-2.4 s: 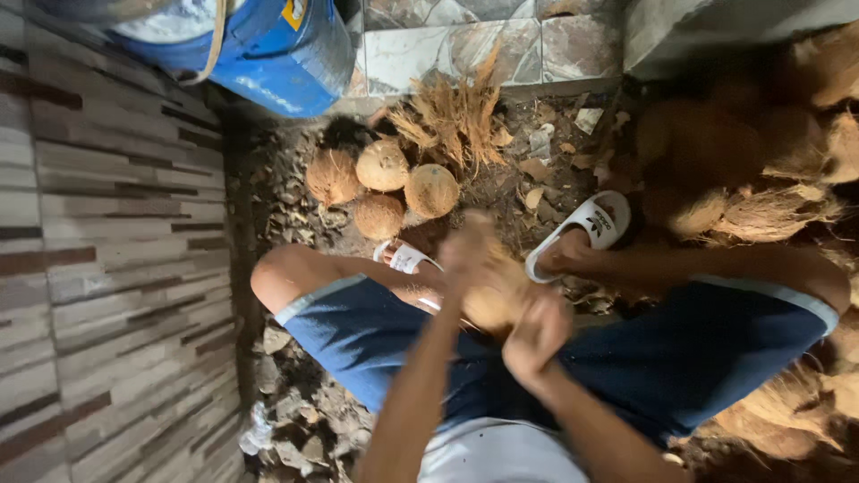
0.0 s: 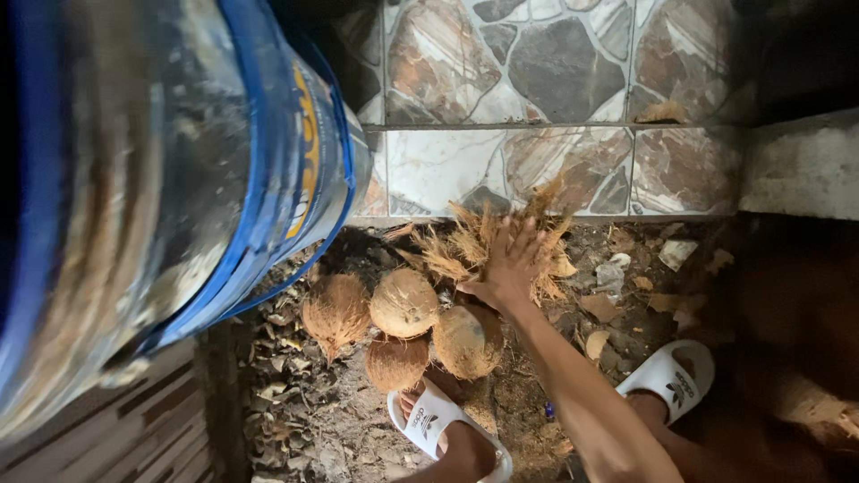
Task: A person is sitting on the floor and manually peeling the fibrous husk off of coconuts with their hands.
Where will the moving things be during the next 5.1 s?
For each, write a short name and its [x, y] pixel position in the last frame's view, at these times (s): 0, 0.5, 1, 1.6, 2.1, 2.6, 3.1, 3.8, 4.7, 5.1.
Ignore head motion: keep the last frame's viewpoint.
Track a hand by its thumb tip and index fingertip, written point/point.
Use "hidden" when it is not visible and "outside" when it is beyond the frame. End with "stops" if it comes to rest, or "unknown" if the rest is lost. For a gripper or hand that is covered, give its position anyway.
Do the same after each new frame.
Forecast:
left hand: outside/[478, 480] [479, 481]/[473, 471] outside outside outside outside outside outside outside outside
right hand: [457, 292]/[507, 225] [458, 300]/[507, 232] outside/[589, 408] outside outside outside outside outside outside outside

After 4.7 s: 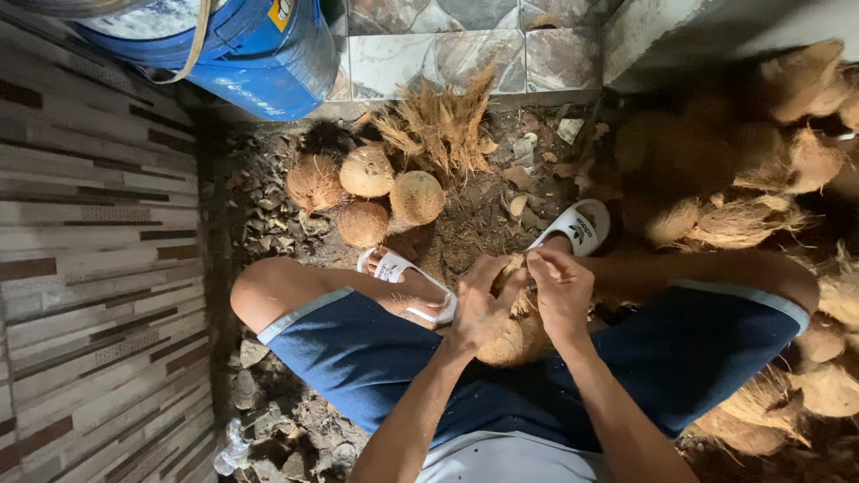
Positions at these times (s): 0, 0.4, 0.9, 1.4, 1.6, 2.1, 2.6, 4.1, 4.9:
tuft of coconut husk fiber: hidden hidden hidden hidden hidden hidden hidden [550, 292] [531, 286]
left hand: [524, 282]/[514, 266] [507, 268]/[502, 261] [506, 271]/[501, 261] [514, 259]/[512, 267] [508, 258]/[510, 257] [527, 252]/[506, 272] [511, 243]/[497, 272] [538, 262]/[527, 281] [531, 253]/[528, 275]
right hand: [532, 261]/[529, 256] [522, 260]/[519, 257] [520, 265]/[523, 263] [522, 262]/[524, 256] [530, 264]/[527, 265] [540, 252]/[526, 263] [552, 273]/[534, 287] [566, 276]/[564, 284] [552, 266]/[537, 292]

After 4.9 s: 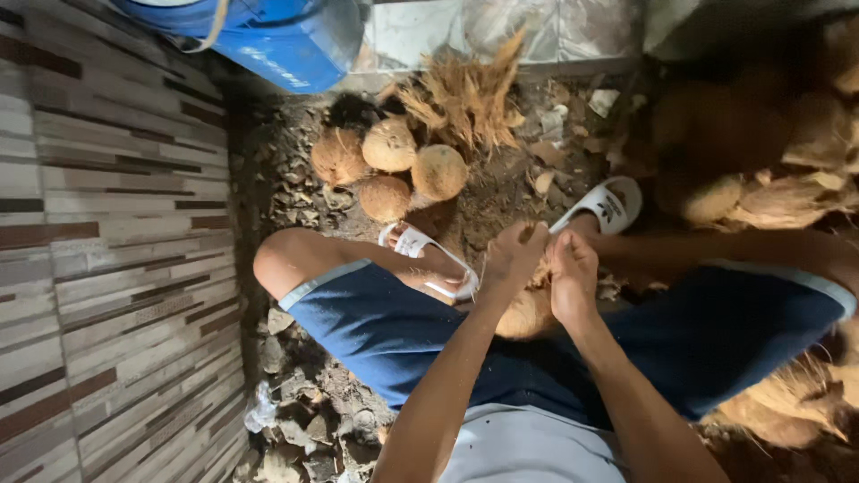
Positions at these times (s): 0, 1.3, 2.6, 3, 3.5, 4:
partly husked brown coconut: [525, 307] [515, 305] hidden hidden hidden [512, 281]
tuft of coconut husk fiber: [548, 266] [533, 207] [473, 84] hidden hidden hidden
left hand: [549, 231]/[545, 255] [532, 245]/[516, 270] [442, 299]/[443, 299] [443, 293]/[438, 292] [439, 281]/[449, 280] [531, 238]/[520, 238]
right hand: [570, 244]/[554, 271] [530, 204]/[522, 222] [448, 93]/[491, 77] [432, 147]/[474, 89] [440, 138]/[474, 91] [518, 175]/[515, 155]

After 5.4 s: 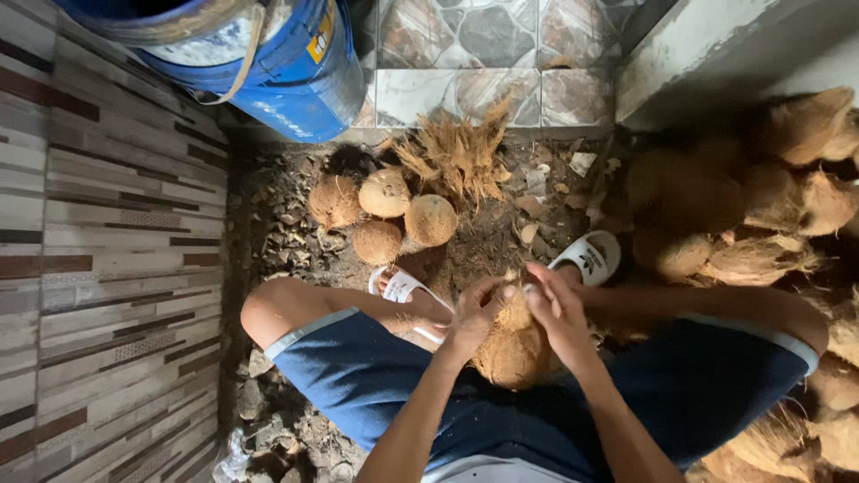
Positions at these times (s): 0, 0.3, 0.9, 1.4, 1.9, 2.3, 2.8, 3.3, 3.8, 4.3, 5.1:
left hand: [509, 293]/[512, 289] [511, 291]/[521, 291] [514, 293]/[522, 294] [516, 286]/[519, 295] [507, 282]/[512, 293] [512, 280]/[518, 292] [524, 275]/[521, 308] [498, 260]/[508, 284] [520, 269]/[514, 306] [511, 272]/[518, 295] [489, 251]/[500, 284]
right hand: [525, 302]/[529, 266] [519, 284]/[522, 270] [530, 284]/[530, 279] [529, 286]/[523, 290] [530, 273]/[514, 275] [544, 288]/[527, 313] [541, 286]/[525, 304] [523, 289]/[516, 276] [525, 302]/[521, 308] [528, 291]/[513, 306] [525, 293]/[513, 292]

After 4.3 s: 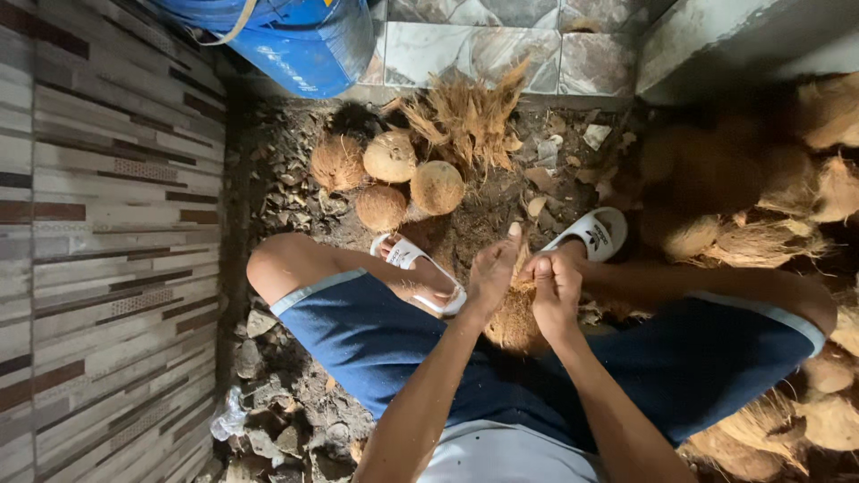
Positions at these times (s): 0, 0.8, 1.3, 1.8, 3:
strip of coconut husk fiber: [528, 268] [529, 261] [567, 271] [551, 224] [499, 89]
left hand: [526, 243]/[529, 268] [509, 219]/[512, 255] [523, 254]/[515, 274] [529, 256]/[516, 270] [445, 300]/[438, 307]
right hand: [544, 263]/[527, 278] [540, 265]/[527, 263] [586, 268]/[568, 274] [549, 238]/[537, 238] [490, 93]/[515, 92]

